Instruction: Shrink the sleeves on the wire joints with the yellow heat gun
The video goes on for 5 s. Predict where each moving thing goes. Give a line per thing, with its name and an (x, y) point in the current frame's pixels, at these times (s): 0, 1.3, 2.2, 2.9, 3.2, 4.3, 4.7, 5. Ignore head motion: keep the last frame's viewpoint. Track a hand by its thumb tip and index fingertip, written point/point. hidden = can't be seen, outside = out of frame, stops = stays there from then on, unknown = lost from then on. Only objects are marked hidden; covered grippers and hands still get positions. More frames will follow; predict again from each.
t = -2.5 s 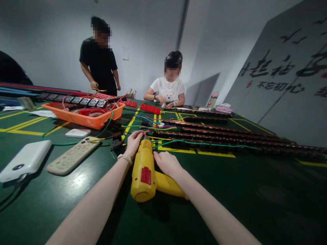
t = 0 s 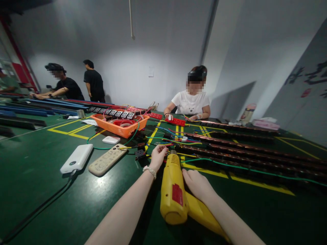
yellow heat gun: (174, 191) (205, 203) (188, 196) (171, 188) (174, 191) (193, 197) (175, 185) (178, 189)
right hand: (183, 169)/(184, 180) (210, 179)/(210, 193) (194, 174)/(195, 186) (178, 167)/(181, 180) (180, 169)/(184, 183) (196, 171)/(197, 185) (181, 164)/(182, 176) (184, 166)/(185, 178)

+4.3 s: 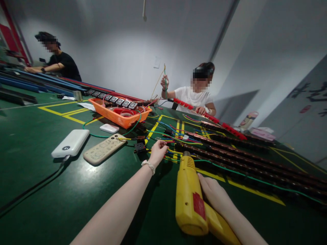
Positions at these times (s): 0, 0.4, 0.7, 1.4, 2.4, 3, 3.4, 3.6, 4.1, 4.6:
yellow heat gun: (191, 197) (174, 184) (177, 187) (189, 193) (170, 186) (171, 188) (183, 188) (191, 193) (195, 200) (176, 193)
right hand: (198, 173)/(196, 186) (183, 164)/(182, 175) (186, 166)/(184, 177) (200, 173)/(197, 184) (182, 165)/(180, 175) (184, 167)/(182, 178) (194, 177)/(189, 175) (206, 188)/(198, 175) (207, 181)/(203, 190) (188, 173)/(185, 182)

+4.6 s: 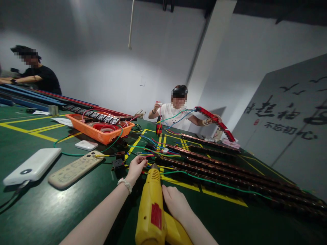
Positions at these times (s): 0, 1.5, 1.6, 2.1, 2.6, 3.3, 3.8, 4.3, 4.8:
yellow heat gun: (152, 209) (172, 214) (169, 213) (147, 211) (165, 228) (165, 228) (170, 215) (163, 215) (148, 211)
left hand: (149, 159)/(147, 159) (146, 155)/(145, 159) (146, 156)/(145, 160) (147, 158)/(147, 160) (154, 169)/(153, 169) (157, 168)/(156, 168) (157, 167)/(153, 167) (156, 167)/(154, 168) (152, 161)/(153, 162)
right hand: (164, 184)/(163, 195) (179, 186)/(178, 204) (175, 186)/(174, 202) (156, 182)/(155, 198) (171, 202)/(170, 216) (173, 198)/(174, 220) (179, 187)/(175, 201) (170, 186)/(171, 201) (157, 179)/(159, 199)

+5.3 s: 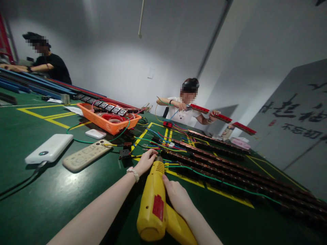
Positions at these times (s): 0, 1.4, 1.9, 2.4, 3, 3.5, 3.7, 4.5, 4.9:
yellow heat gun: (154, 201) (164, 196) (164, 196) (164, 196) (163, 198) (152, 195) (150, 194) (168, 200) (175, 203)
right hand: (166, 174)/(165, 193) (153, 146)/(155, 136) (158, 153)/(161, 143) (165, 150)/(163, 147) (166, 175)/(169, 167) (157, 169)/(158, 159) (155, 168)/(156, 158) (173, 173)/(172, 162) (180, 175)/(180, 164)

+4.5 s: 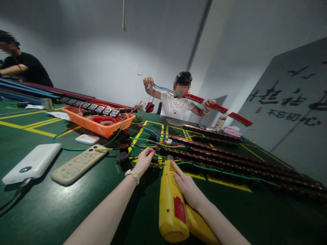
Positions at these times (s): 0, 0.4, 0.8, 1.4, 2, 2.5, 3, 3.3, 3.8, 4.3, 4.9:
yellow heat gun: (173, 201) (180, 203) (174, 203) (153, 199) (176, 203) (185, 206) (166, 205) (156, 203) (158, 202) (180, 204) (164, 205)
right hand: (175, 172)/(173, 160) (182, 173)/(181, 161) (177, 172)/(176, 161) (157, 171)/(158, 158) (177, 173)/(175, 162) (185, 175)/(182, 163) (167, 172)/(166, 160) (160, 171)/(158, 160) (161, 172)/(159, 160) (183, 174)/(182, 163) (168, 174)/(167, 162)

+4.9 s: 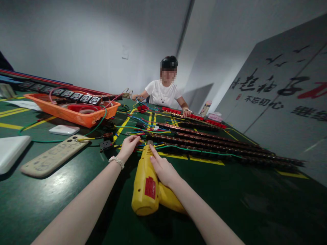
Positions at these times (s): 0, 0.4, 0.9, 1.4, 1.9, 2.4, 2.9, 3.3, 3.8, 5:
yellow heat gun: (146, 182) (135, 182) (153, 181) (164, 182) (145, 182) (135, 184) (155, 181) (163, 178) (153, 180) (159, 183)
right hand: (151, 155)/(152, 145) (141, 156)/(142, 145) (159, 156)/(160, 147) (169, 156)/(169, 147) (149, 155)/(150, 145) (141, 155)/(143, 145) (158, 154)/(158, 145) (166, 153)/(166, 145) (157, 154)/(157, 144) (161, 157)/(160, 148)

